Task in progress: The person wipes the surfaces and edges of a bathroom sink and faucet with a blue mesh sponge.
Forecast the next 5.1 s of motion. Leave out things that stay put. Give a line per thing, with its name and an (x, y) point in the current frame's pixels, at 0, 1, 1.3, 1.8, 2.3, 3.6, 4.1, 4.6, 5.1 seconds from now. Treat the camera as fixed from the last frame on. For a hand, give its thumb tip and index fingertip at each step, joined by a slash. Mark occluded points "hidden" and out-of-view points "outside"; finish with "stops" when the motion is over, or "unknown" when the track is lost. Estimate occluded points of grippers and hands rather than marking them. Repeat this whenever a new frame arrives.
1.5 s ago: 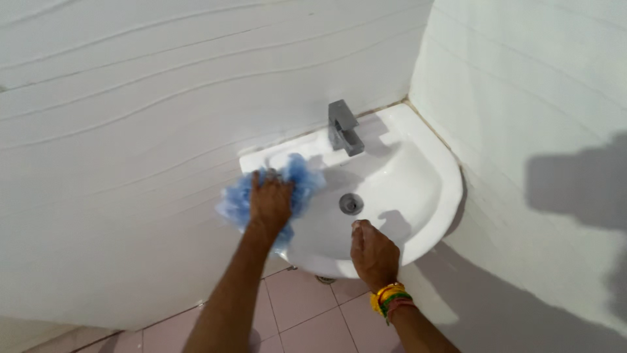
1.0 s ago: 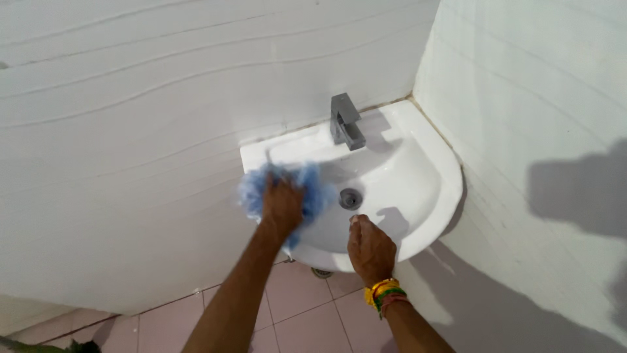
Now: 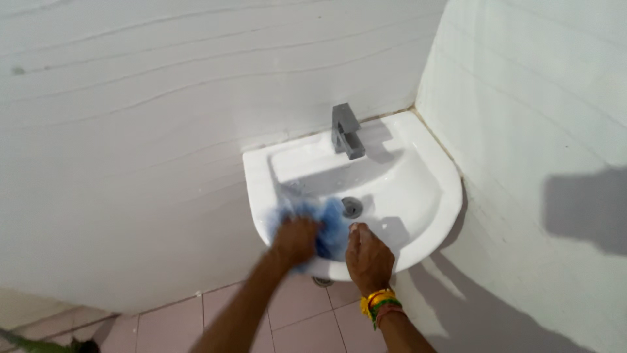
blue mesh sponge: (310, 231) (314, 228) (307, 210) (302, 197) (306, 209) (333, 232) (323, 232) (381, 221) (382, 225)
left hand: (313, 239)/(318, 221) (315, 244)/(322, 228) (315, 231)/(316, 210) (300, 217)/(304, 194) (301, 226)/(301, 205) (322, 258)/(323, 234) (315, 279)/(308, 221) (309, 271)/(308, 235) (307, 270)/(307, 241)
right hand: (356, 228)/(353, 228) (356, 226)/(354, 227) (358, 222)/(355, 224) (360, 227)/(359, 231) (359, 226)/(357, 228) (344, 233)/(347, 210) (316, 254)/(329, 246) (385, 238)/(382, 211) (384, 244)/(380, 227)

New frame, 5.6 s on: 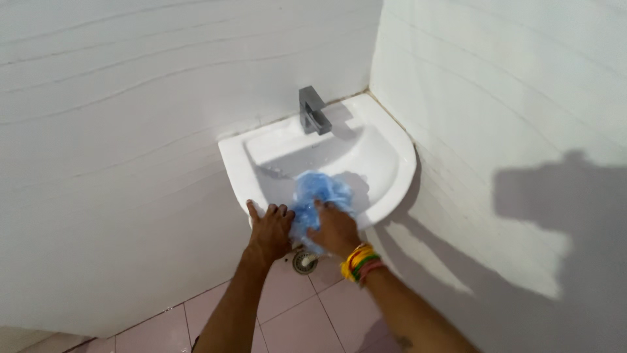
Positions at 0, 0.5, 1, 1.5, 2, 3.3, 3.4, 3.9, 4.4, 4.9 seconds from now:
blue mesh sponge: (321, 202) (332, 201) (370, 182) (356, 193) (330, 200) (322, 207) (313, 208) (320, 208) (297, 201) (306, 204)
left hand: (295, 248)/(290, 216) (304, 246)/(291, 211) (297, 253)/(285, 217) (301, 246)/(294, 213) (294, 248)/(291, 214) (268, 230)/(280, 201) (266, 229)/(277, 199) (267, 229)/(274, 200) (261, 214)/(268, 202) (268, 219)/(279, 199)
right hand: (312, 229)/(319, 201) (325, 221)/(338, 207) (374, 202)/(386, 191) (372, 212)/(362, 197) (325, 230)/(336, 220) (318, 246)/(320, 221) (303, 244)/(304, 218) (311, 246)/(319, 217) (289, 233)/(310, 221) (304, 226)/(314, 219)

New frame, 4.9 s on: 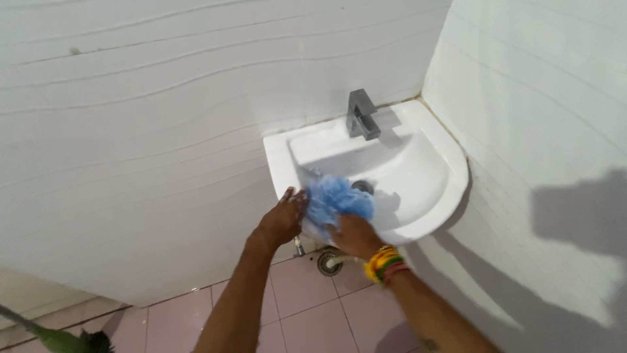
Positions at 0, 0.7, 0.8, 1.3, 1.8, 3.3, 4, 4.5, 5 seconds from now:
blue mesh sponge: (336, 203) (339, 200) (341, 198) (383, 187) (326, 184) (325, 133) (335, 128) (313, 137) (312, 142)
left hand: (297, 214)/(310, 196) (311, 213)/(310, 192) (309, 211)/(308, 192) (309, 202)/(306, 194) (303, 179)/(289, 152) (300, 180)/(270, 156) (306, 179)/(271, 159) (305, 185)/(265, 164) (306, 186)/(264, 164)
right hand: (333, 226)/(343, 219) (332, 217)/(344, 229) (342, 217)/(353, 226) (385, 211)/(401, 177) (329, 196)/(329, 177) (314, 155)/(324, 128) (324, 151)/(327, 119) (309, 153)/(308, 134) (312, 163)/(309, 143)

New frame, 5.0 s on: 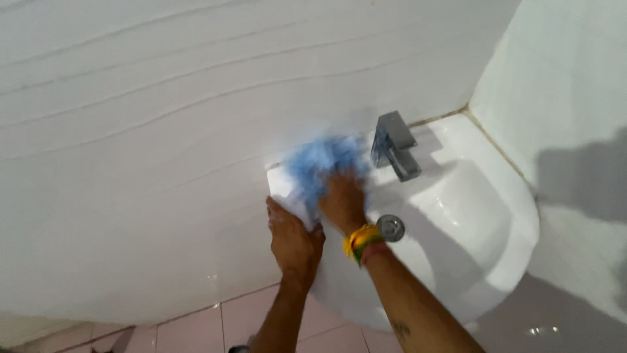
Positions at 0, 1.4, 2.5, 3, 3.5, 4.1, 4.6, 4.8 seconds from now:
blue mesh sponge: (326, 169) (340, 149) (296, 173) (300, 173) (335, 160) (362, 175) (405, 175) (332, 190)
left hand: (321, 226)/(269, 202) (318, 221)/(270, 198) (318, 216)/(283, 195) (313, 215)/(282, 196) (318, 218)/(276, 192) (313, 223)/(282, 191) (311, 219)/(283, 187) (309, 223)/(283, 186)
right hand: (327, 195)/(323, 169) (334, 154)/(342, 146) (303, 195)/(289, 165) (298, 201)/(296, 179) (334, 186)/(338, 159) (360, 195)/(377, 184) (376, 206)/(391, 186) (336, 218)/(346, 194)

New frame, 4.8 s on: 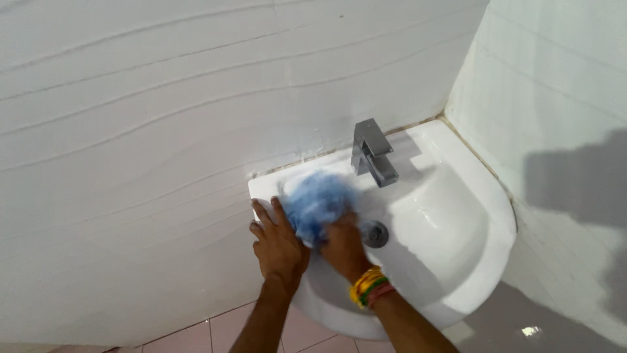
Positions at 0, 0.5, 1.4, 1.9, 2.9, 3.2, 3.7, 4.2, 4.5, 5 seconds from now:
blue mesh sponge: (320, 205) (357, 203) (310, 207) (373, 225) (337, 233) (431, 189) (396, 195) (335, 214) (401, 186) (413, 181)
left hand: (297, 239)/(270, 201) (298, 226)/(272, 199) (303, 241)/(273, 203) (301, 232)/(273, 204) (295, 227)/(271, 201) (296, 228)/(274, 201) (294, 230)/(272, 202) stops
right hand: (325, 232)/(334, 208) (359, 207)/(373, 193) (310, 218)/(316, 202) (359, 230)/(374, 216) (351, 243)/(349, 232) (399, 195)/(410, 184) (372, 201)/(387, 183) (345, 212)/(357, 190) (348, 205)/(362, 184) (368, 194)/(378, 174)

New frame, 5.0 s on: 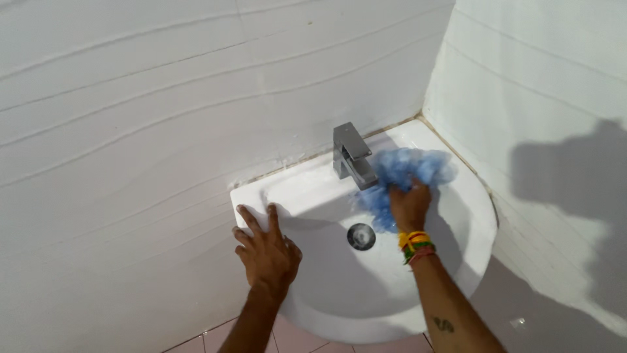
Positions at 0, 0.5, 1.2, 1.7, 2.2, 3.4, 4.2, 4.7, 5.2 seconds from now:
blue mesh sponge: (402, 181) (357, 195) (408, 145) (387, 142) (407, 138) (362, 145) (379, 143) (375, 151) (377, 155)
left hand: (284, 241)/(269, 207) (289, 253)/(290, 199) (314, 210)/(316, 163) (317, 204)/(317, 167) (317, 202)/(317, 169) (318, 202)/(318, 166) stops
right hand: (358, 196)/(367, 176) (364, 203)/(363, 183) (409, 155)/(409, 139) (390, 161)/(392, 139) (402, 160)/(407, 135) (371, 172)/(371, 153) (377, 173)/(380, 157) (370, 178)/(374, 164) (374, 182)/(376, 168)

